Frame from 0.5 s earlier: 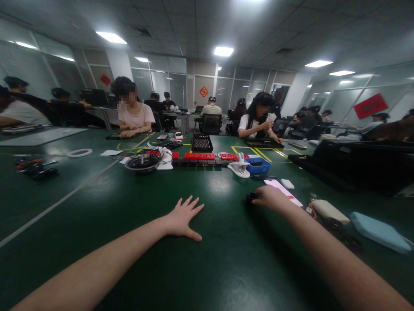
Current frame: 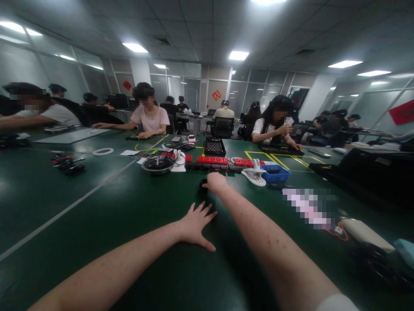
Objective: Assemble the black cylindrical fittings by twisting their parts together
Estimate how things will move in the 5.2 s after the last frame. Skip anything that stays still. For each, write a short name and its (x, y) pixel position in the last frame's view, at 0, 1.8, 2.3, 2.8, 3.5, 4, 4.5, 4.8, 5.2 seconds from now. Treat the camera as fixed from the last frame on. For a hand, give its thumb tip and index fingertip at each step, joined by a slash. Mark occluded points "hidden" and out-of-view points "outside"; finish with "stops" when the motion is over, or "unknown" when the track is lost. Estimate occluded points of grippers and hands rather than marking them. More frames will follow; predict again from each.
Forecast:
black cylindrical fitting: (204, 186) (197, 184) (197, 184) (210, 188) stops
black cylindrical fitting: hidden (342, 238) (244, 202) (225, 190) stops
black cylindrical fitting: hidden hidden hidden (374, 276) (374, 276) (348, 265) (330, 257) (234, 227) (212, 196)
right hand: (207, 183)/(208, 179) (347, 233)/(346, 232) (244, 197)/(245, 193) (224, 185)/(224, 183) (321, 195)/(316, 187) unknown

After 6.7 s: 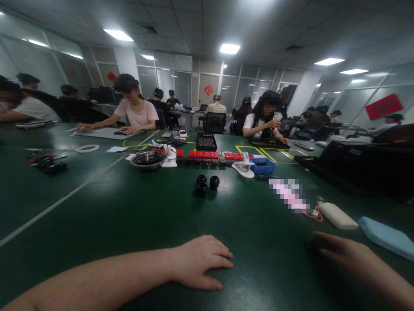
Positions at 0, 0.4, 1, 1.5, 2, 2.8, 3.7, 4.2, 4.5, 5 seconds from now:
black cylindrical fitting: (202, 180) (202, 180) (202, 180) (202, 180) (201, 178) (157, 210) (207, 226) (210, 221) stops
black cylindrical fitting: (318, 244) (231, 215) (215, 187) stops
left hand: (222, 293)/(237, 269) (222, 292)/(235, 269) (222, 286)/(234, 268) (222, 282)/(234, 266) (220, 279)/(232, 265) (221, 282)/(230, 277) (213, 240)/(207, 222) (211, 235)/(206, 221) (211, 235)/(203, 222) (212, 243)/(210, 215)
right hand: (314, 247)/(303, 235) (233, 219)/(225, 209) (213, 191)/(217, 184) (214, 177)/(212, 171) (202, 178)/(199, 174) (159, 215)/(158, 205) (215, 231)/(207, 218) (205, 230)/(213, 202) (209, 228)/(212, 200) (209, 228)/(213, 200)

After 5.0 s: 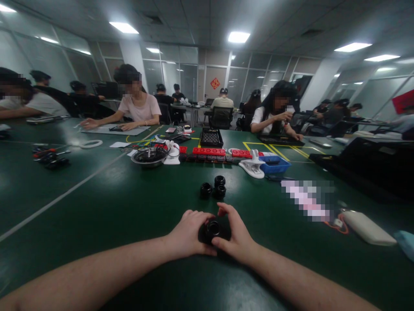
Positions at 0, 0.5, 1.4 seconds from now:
left hand: (215, 256)/(214, 222) (216, 247)/(209, 227) (214, 247)/(208, 228)

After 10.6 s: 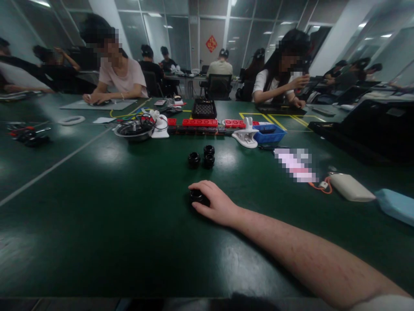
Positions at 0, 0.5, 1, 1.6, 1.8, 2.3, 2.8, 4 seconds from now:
right hand: (195, 206)/(189, 190) (193, 207)/(198, 177) (193, 203)/(196, 182) (195, 200)/(201, 175) (192, 203)/(200, 178) (205, 201)/(197, 175) (194, 200)/(200, 172) (196, 200)/(200, 174)

